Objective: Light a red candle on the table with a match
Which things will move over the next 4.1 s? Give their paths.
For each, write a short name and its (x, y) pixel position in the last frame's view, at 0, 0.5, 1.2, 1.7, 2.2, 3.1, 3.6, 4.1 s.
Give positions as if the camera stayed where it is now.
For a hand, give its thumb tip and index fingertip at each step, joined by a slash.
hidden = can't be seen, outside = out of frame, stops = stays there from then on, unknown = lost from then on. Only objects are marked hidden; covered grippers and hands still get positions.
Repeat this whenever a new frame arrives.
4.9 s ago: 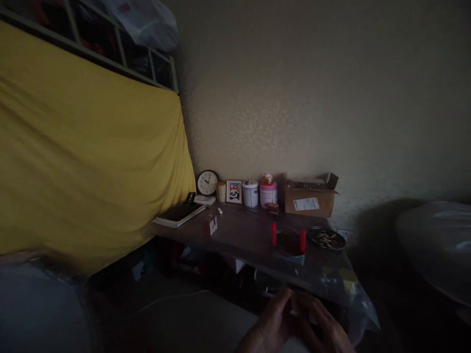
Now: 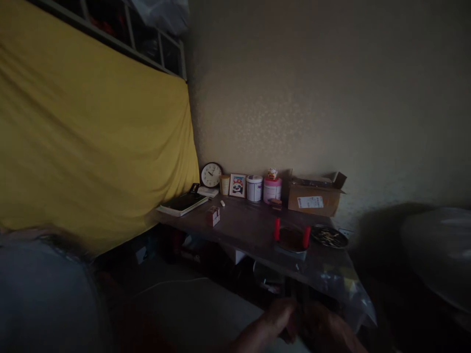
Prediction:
small matchbox: hidden (294, 312) (293, 317) (294, 316) (288, 307) (289, 303) (291, 300) (290, 291)
left hand: (302, 298)/(305, 317) (293, 293)/(298, 296) (297, 300)/(301, 311) (298, 298)/(302, 308) (289, 287)/(294, 287) (288, 287)/(291, 290) (293, 295)/(294, 288) (288, 286)/(286, 283)
right hand: (307, 314)/(309, 322) (314, 308)/(305, 308) (305, 306)/(303, 310) (305, 305)/(303, 306) (308, 303)/(305, 295) (292, 312)/(291, 295) (300, 305)/(298, 294) unknown

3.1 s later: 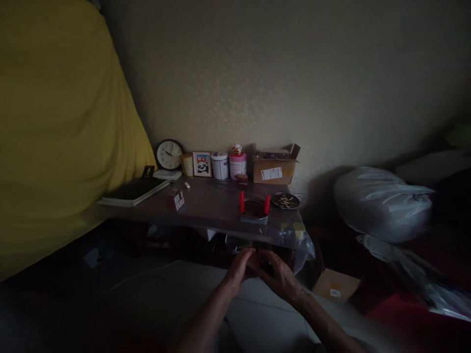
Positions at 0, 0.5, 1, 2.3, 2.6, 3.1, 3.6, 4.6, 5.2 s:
small matchbox: (254, 262) (255, 259) (254, 253) (256, 247) (255, 246) (258, 248) (254, 246) stops
wooden matchstick: hidden hidden hidden (265, 241) (265, 242) (265, 243) (264, 243) (263, 243) (279, 236)
right hand: (257, 268)/(256, 255) (263, 261)/(262, 252) unknown

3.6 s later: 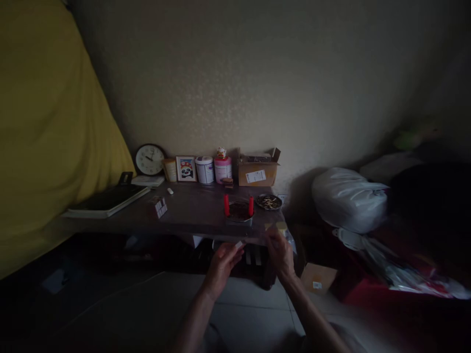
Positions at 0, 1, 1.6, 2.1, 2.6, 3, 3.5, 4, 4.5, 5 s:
wooden matchstick: (248, 243) (247, 243) (262, 235) (264, 234) (262, 234) (262, 235) (262, 231) (257, 211) (258, 196) (257, 195)
right hand: (265, 236)/(263, 239) (259, 248)/(253, 247) (269, 236)/(266, 240) (270, 235)/(267, 238) (268, 236)/(265, 237) (266, 237)/(262, 236) (266, 233)/(262, 234) (264, 213)/(263, 214) (264, 197)/(263, 198) (261, 196)/(261, 197)

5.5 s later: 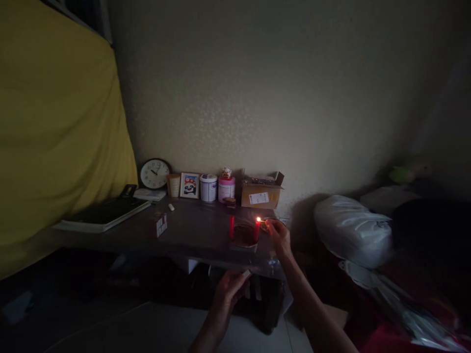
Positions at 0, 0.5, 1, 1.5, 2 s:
wooden matchstick: (262, 221) (264, 219) (267, 218) (296, 235) (328, 243)
left hand: (243, 275)/(246, 275) (243, 275)/(245, 276) (242, 275)/(244, 278) (242, 275)/(244, 278) (243, 278)/(242, 285)
right hand: (268, 222)/(266, 223) (270, 221)/(267, 223) (274, 218)/(272, 220) (309, 235)/(310, 239) (321, 241)/(317, 248)

